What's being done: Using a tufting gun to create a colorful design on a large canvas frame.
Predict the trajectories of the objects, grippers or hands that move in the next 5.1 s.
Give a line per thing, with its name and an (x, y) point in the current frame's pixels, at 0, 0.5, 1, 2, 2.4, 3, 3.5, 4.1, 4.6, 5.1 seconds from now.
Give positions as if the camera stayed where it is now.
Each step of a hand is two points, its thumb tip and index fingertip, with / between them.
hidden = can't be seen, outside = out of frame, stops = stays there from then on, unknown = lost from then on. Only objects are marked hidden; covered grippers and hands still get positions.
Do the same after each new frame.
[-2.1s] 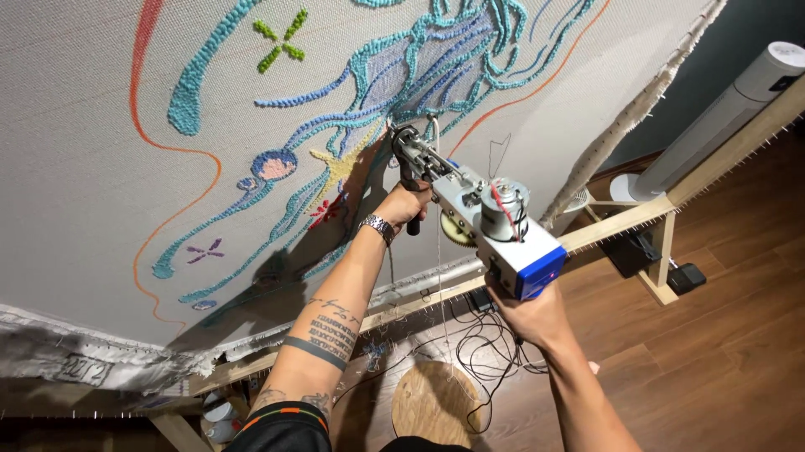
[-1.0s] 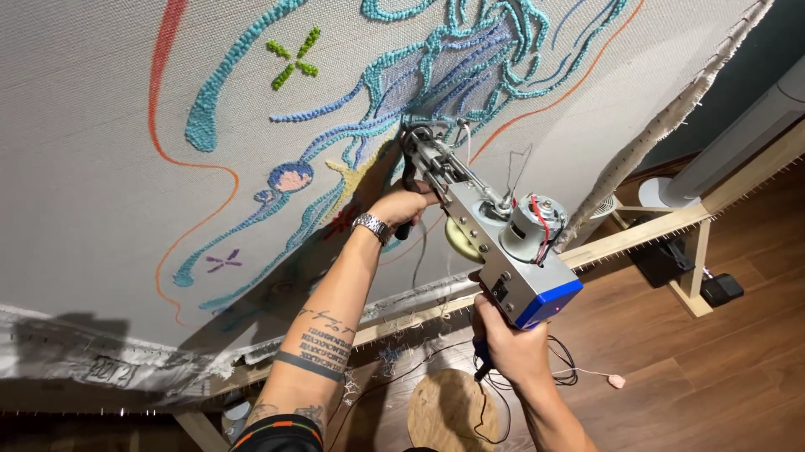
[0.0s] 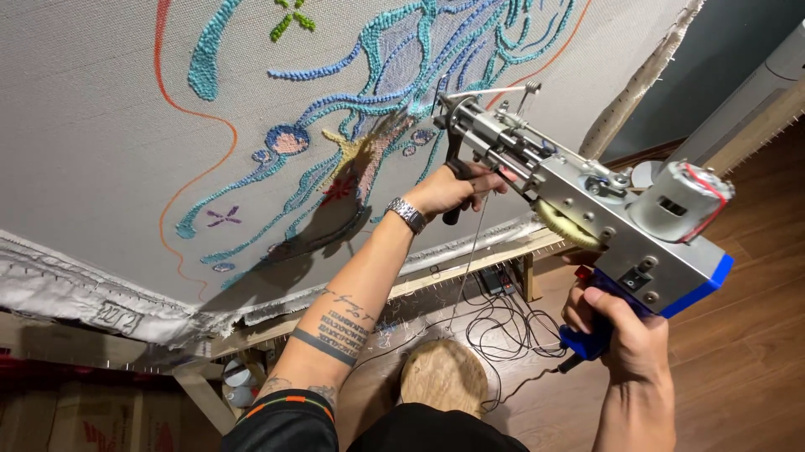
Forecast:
silver and blue tufting gun: (604, 226) (610, 236) (591, 241) (578, 225) (581, 231) (569, 224) (553, 215) (495, 200) (485, 198) (476, 199)
pale pink yarn strand: (473, 251) (492, 252) (492, 252) (440, 268) (436, 268) (438, 269) (431, 263) (440, 256) hidden hidden
left hand: (499, 182)/(502, 192) (409, 133)/(402, 120) (401, 119)/(399, 110) (459, 218)/(477, 208) (470, 204)/(480, 203) (468, 209)/(475, 205) (461, 198)/(466, 195) (424, 167)/(422, 178) (398, 158)/(363, 173) (394, 154)/(371, 151)
right hand: (592, 293)/(587, 265) (598, 305)/(593, 271) (586, 314)/(578, 276) (567, 290)/(554, 270) (573, 296)/(566, 273) (551, 287)/(552, 296) (538, 279)/(522, 254) (470, 262)/(475, 249) (460, 251)/(452, 232) (440, 255)/(438, 239)

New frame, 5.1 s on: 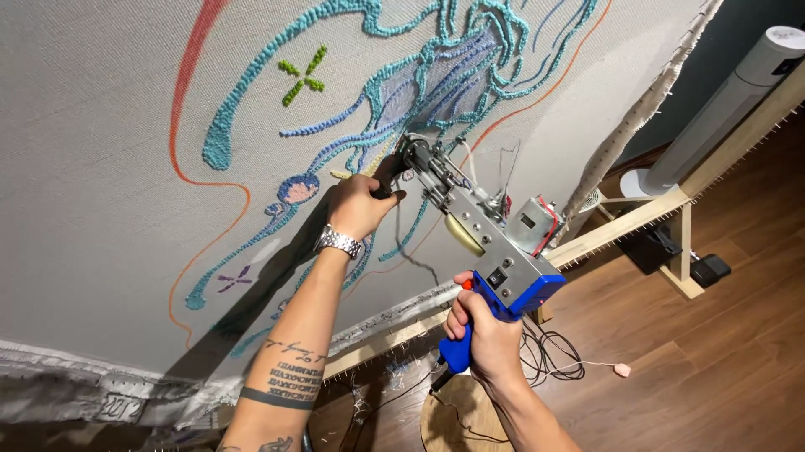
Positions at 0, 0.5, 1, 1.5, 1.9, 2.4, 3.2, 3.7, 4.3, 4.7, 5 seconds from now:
silver and blue tufting gun: (488, 234) (488, 231) (489, 226) (490, 224) (498, 225) (509, 222) (610, 247) (663, 255) (619, 274) (601, 269) (605, 270)
pale pink yarn strand: hidden hidden hidden hidden hidden hidden (508, 284) (523, 292) (493, 302) (478, 300) (479, 301)
left hand: (399, 196)/(375, 195) (401, 194)/(377, 199) (404, 193)/(381, 201) (400, 192)/(380, 202) (404, 190)/(378, 193) (413, 187)/(386, 187) (508, 221)/(516, 225) (541, 231)/(544, 235) (506, 244)/(512, 246) (484, 249)/(496, 248) (487, 251)/(501, 245)
right hand: (463, 296)/(459, 279) (465, 292)/(459, 276) (467, 288)/(463, 270) (469, 285)/(463, 268) (472, 283)/(464, 266) (485, 280)/(476, 262) (608, 320)/(580, 288) (661, 338)/(655, 313) (611, 340)/(604, 317) (595, 338)/(584, 319) (600, 339)/(586, 316)

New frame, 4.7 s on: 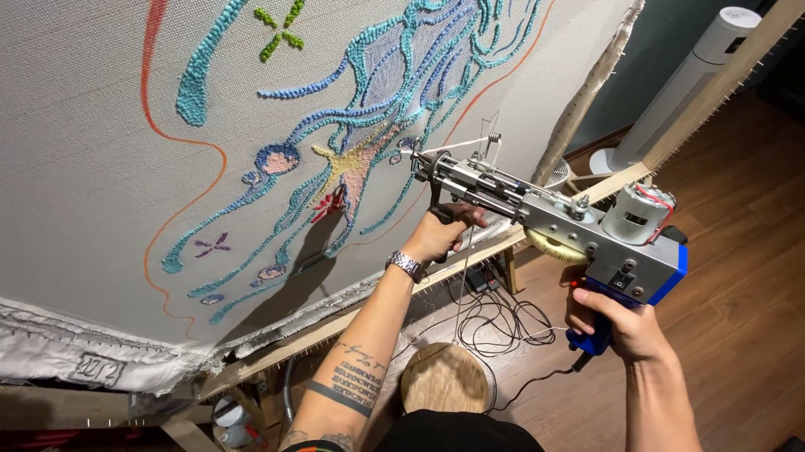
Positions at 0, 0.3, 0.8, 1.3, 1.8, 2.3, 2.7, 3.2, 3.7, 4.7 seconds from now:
silver and blue tufting gun: (585, 234) (589, 234) (594, 235) (601, 236) (596, 231) (553, 215) (547, 208) (507, 194) (488, 206) (494, 190)
pale pink yarn strand: (465, 270) (466, 271) (468, 272) (468, 273) (464, 275) (444, 271) (439, 267) (431, 257) hidden hidden
left hand: (472, 219)/(483, 218) (475, 221)/(488, 215) (482, 219)/(493, 214) (481, 220)/(493, 218) (478, 234)/(486, 234) (450, 214)/(452, 217) (446, 207)/(445, 209) (432, 186)/(426, 188) (392, 168)/(364, 191) (399, 158)/(370, 175)
right hand: (580, 298)/(569, 281) (584, 298)/(571, 278) (592, 299)/(581, 283) (597, 294)/(585, 289) (592, 295)/(575, 282) (546, 279)/(527, 256) (538, 269)/(518, 247) (492, 258)/(476, 236) (462, 259)/(448, 239) (473, 241)/(462, 226)

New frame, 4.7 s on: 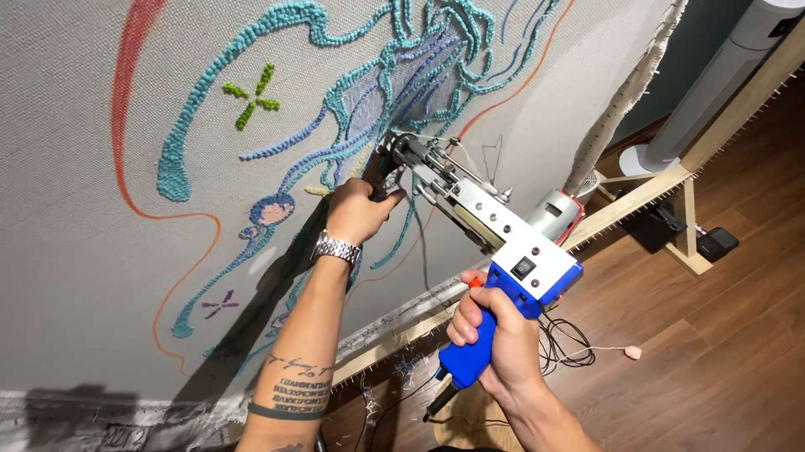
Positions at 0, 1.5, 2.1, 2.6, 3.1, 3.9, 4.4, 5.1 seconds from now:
silver and blue tufting gun: (501, 229) (619, 258) (584, 273) (581, 270) (589, 269) (562, 259) (543, 242) (492, 237)
pale pink yarn strand: hidden (504, 304) (479, 310) (473, 311) (474, 309) (459, 312) (454, 309) (419, 290)
left hand: (401, 196)/(373, 214) (510, 233)/(510, 226) (474, 246)/(473, 253) (473, 250)/(477, 250) (479, 246)/(484, 239) (460, 250)/(461, 253) (450, 237)/(449, 239) (409, 207)/(403, 225)
right hand: (477, 292)/(465, 275) (615, 351)/(587, 314) (586, 337)/(592, 342) (574, 339)/(584, 354) (589, 337)/(598, 346) (554, 326)/(561, 339) (536, 317)/(519, 299) (460, 304)/(454, 283)

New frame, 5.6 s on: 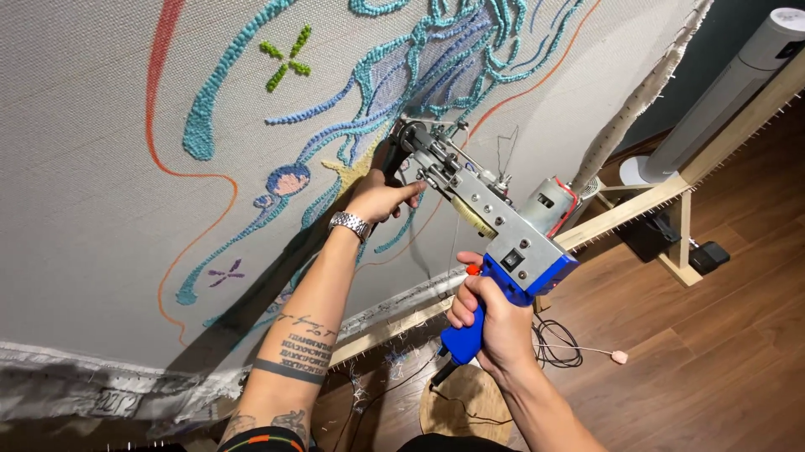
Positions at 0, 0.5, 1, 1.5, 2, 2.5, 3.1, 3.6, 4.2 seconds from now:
silver and blue tufting gun: (498, 218) (502, 214) (507, 211) (545, 209) (605, 227) (649, 232) (555, 244) (385, 276) (225, 279)
pale pink yarn strand: hidden hidden hidden (490, 254) (503, 267) (522, 272) (465, 314) (430, 322) (554, 307)
left hand: (418, 189)/(410, 207) (424, 185)/(409, 208) (426, 184)/(408, 206) (451, 188)/(448, 174) (500, 211)/(506, 215) (529, 202)/(533, 210) (449, 246)/(455, 244) (345, 296)/(342, 300) (190, 309)/(205, 302)
right hand: (466, 281)/(461, 257) (474, 279)/(463, 255) (482, 275)/(473, 259) (524, 278)/(506, 247) (606, 312)/(581, 280) (642, 318)/(616, 282) (604, 337)/(580, 305) (408, 325)/(398, 304) (648, 305)/(653, 311)

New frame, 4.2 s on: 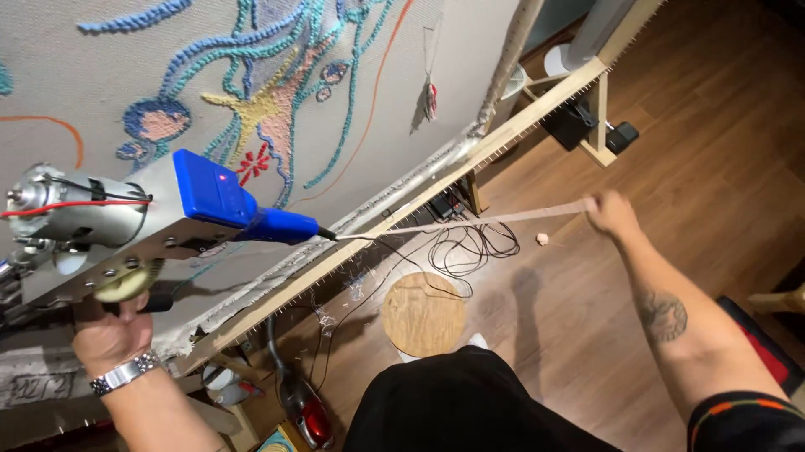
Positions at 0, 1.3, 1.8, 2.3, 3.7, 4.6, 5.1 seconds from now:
silver and blue tufting gun: (126, 239) (441, 138) (505, 129) (519, 138) (432, 125) stops
pale pink yarn strand: (503, 218) (379, 276) (415, 270) (404, 234) (381, 203) (394, 208) (398, 196)
left hand: (85, 279)/(106, 269) (341, 190)/(343, 195) (407, 194)/(406, 199) (412, 154)/(399, 146) (354, 105)/(347, 115) (331, 81)/(309, 120) (328, 84)/(307, 119)
right hand: (588, 200)/(592, 205) (487, 176)/(477, 166) (542, 174)/(555, 192) (529, 197)/(548, 206) (429, 193)/(443, 169) (426, 178)/(419, 178) (422, 178)/(410, 178)

